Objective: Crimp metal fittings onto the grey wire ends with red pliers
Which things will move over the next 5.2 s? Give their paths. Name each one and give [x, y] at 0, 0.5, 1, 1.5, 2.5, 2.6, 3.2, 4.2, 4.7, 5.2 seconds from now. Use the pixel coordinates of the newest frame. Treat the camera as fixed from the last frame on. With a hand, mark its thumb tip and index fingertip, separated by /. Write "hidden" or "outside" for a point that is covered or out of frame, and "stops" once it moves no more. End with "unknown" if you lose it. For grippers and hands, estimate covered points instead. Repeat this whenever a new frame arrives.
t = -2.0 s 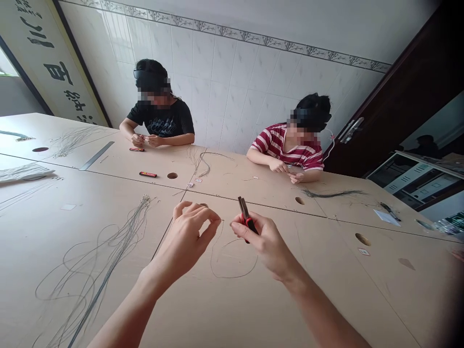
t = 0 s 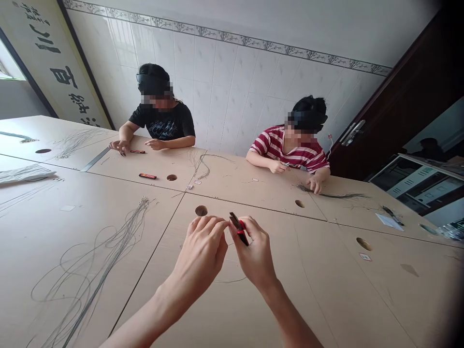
red and black pliers: [239, 228] [240, 226] [231, 231] [235, 222] [289, 211] [277, 215] [262, 219] [265, 223] [261, 214] [248, 231]
single thin grey wire: [231, 281] [227, 281] [218, 275] [213, 269] [225, 228] [225, 227] [231, 221] [230, 230] [233, 235] [214, 218]
left hand: [220, 233]/[233, 232] [230, 233]/[240, 230] [221, 230]/[215, 239] [221, 220]/[216, 231] unknown
right hand: [233, 225]/[234, 234] [231, 226]/[234, 236] [229, 233]/[230, 240] [224, 224]/[224, 229] [274, 210]/[275, 215] [265, 214]/[267, 222] [248, 217]/[248, 227] [250, 217]/[251, 225] [247, 210]/[245, 218] [236, 223]/[235, 231]

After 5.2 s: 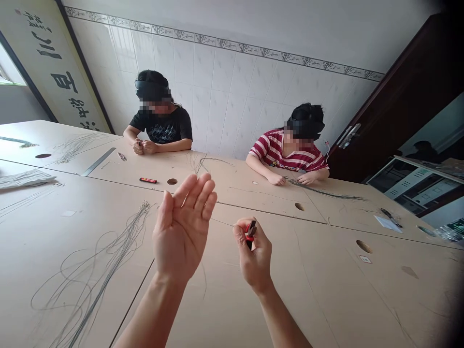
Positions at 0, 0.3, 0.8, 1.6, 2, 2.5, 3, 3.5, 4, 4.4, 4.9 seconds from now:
red and black pliers: [250, 235] [252, 238] [255, 237] [252, 239] [256, 237] [246, 235] [252, 229] [252, 232] [255, 230] [259, 228] [254, 233]
single thin grey wire: [218, 223] [215, 223] [236, 228] [237, 229] [233, 224] [229, 230] [233, 236] [234, 234] [238, 234] [236, 237] [236, 239]
left hand: [170, 190]/[195, 179] [196, 192]/[218, 191] [230, 222]/[231, 236] [231, 223]/[229, 234] [225, 224]/[223, 232] [224, 229]/[221, 237] [225, 239]/[225, 246] [234, 230]/[228, 239] [238, 230]/[231, 239] [228, 238]/[228, 243] [229, 240]/[228, 247]
right hand: [239, 227]/[238, 236] [240, 230]/[240, 237] [243, 228]/[243, 234] [243, 230]/[241, 232] [246, 231]/[244, 226] [239, 233]/[238, 237] [238, 234]/[241, 244] [240, 230]/[239, 243] [243, 228]/[244, 244] [246, 229]/[245, 238] [239, 235]/[243, 248]

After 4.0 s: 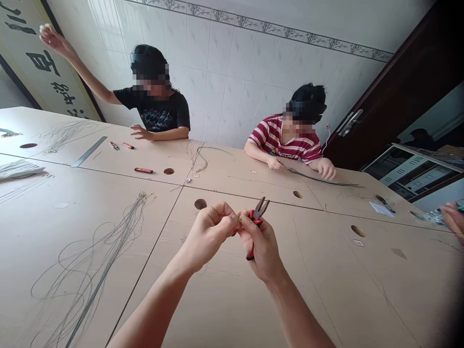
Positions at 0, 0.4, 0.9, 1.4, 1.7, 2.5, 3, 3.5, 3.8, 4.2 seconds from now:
red and black pliers: [254, 218] [258, 217] [253, 221] [242, 233] [254, 224] [249, 222] [248, 223] [249, 224] [249, 224] [254, 223]
single thin grey wire: [237, 222] [235, 225] [234, 228] [231, 229] [231, 224] [227, 224] [229, 225] stops
left hand: [236, 218]/[230, 228] [226, 227]/[227, 232] [227, 229]/[227, 236] [230, 228]/[223, 233] [223, 224]/[221, 230] [221, 225]/[220, 230] [222, 226]/[221, 231] [223, 227]/[221, 232] [223, 227]/[222, 232] [230, 228]/[227, 236]
right hand: [242, 217]/[243, 232] [245, 217]/[244, 227] [238, 224]/[242, 237] [242, 229]/[241, 235] [251, 223]/[247, 225] [255, 216]/[252, 219] [256, 215]/[252, 220] [256, 214]/[253, 220] [257, 214]/[253, 220] [265, 213]/[258, 220]

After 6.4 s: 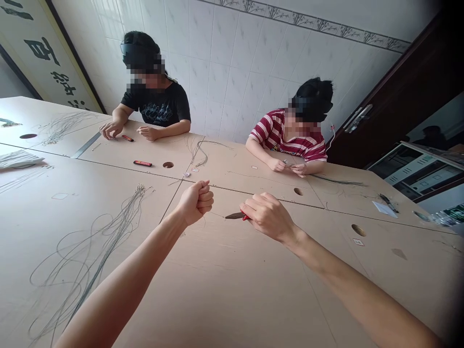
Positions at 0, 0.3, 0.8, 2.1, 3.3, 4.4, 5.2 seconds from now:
red and black pliers: [242, 216] [242, 214] [247, 216] [237, 222] [243, 222] [241, 224] [242, 230]
single thin grey wire: [210, 214] [211, 211] [224, 219] [221, 225] [220, 222] [223, 224] [221, 233]
left hand: [210, 182]/[196, 193] [217, 185]/[208, 197] [227, 219]/[212, 232] [218, 214]/[208, 237] [216, 222]/[214, 229] [219, 223]/[215, 231] [220, 230]/[214, 236]
right hand: [252, 205]/[248, 213] [253, 204]/[250, 213] [253, 204]/[249, 209] [225, 224]/[228, 235] [226, 227]/[225, 227] [227, 226]/[231, 233] [245, 222]/[239, 223]

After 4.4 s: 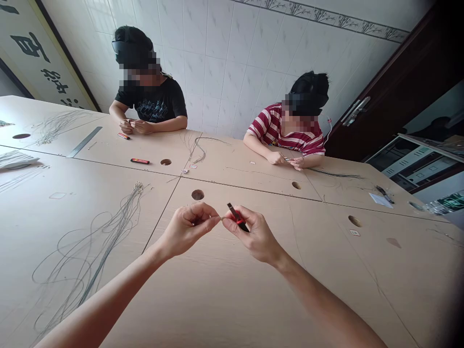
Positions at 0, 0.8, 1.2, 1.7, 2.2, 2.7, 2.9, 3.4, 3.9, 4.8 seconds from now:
red and black pliers: [238, 217] [239, 224] [239, 224] [245, 226] [241, 228] [241, 229] [241, 229] [242, 230] [259, 221] [222, 233]
single thin grey wire: [220, 218] [219, 227] [219, 227] [215, 223] [213, 228] [213, 234] [215, 234] [215, 234] [185, 215] [206, 226]
left hand: [217, 218]/[213, 225] [218, 224]/[212, 231] [218, 225]/[213, 232] [209, 222]/[211, 224] [204, 196]/[205, 201] [216, 203]/[200, 209] [217, 204]/[201, 209] [218, 203]/[202, 208] [173, 185]/[157, 194] [193, 189]/[180, 202]
right hand: [225, 220]/[229, 227] [243, 216]/[237, 217] [243, 216]/[239, 220] [250, 215]/[245, 220] [250, 217]/[243, 223] [250, 217]/[246, 225] [250, 217]/[246, 224] [250, 217]/[245, 223] [262, 218]/[256, 222] [205, 234]/[211, 230]

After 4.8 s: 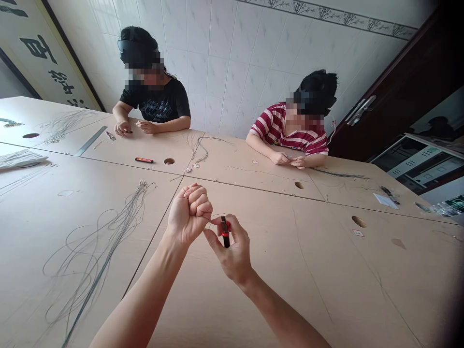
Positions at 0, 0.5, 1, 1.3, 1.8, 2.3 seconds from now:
red and black pliers: [225, 230] [237, 221] [246, 216] [240, 217] [242, 216] [243, 223]
single thin grey wire: [210, 223] [213, 213] [208, 207] [213, 219] [221, 223] [213, 255]
left hand: [196, 187]/[184, 199] [194, 183]/[187, 194] [170, 188]/[176, 178] [213, 216]/[221, 209] [219, 221]/[218, 228] [222, 217]/[220, 229]
right hand: [208, 231]/[214, 227] [221, 221]/[224, 232] [230, 218]/[234, 228] [225, 221]/[232, 231] [228, 221]/[231, 231] [231, 220]/[240, 230]

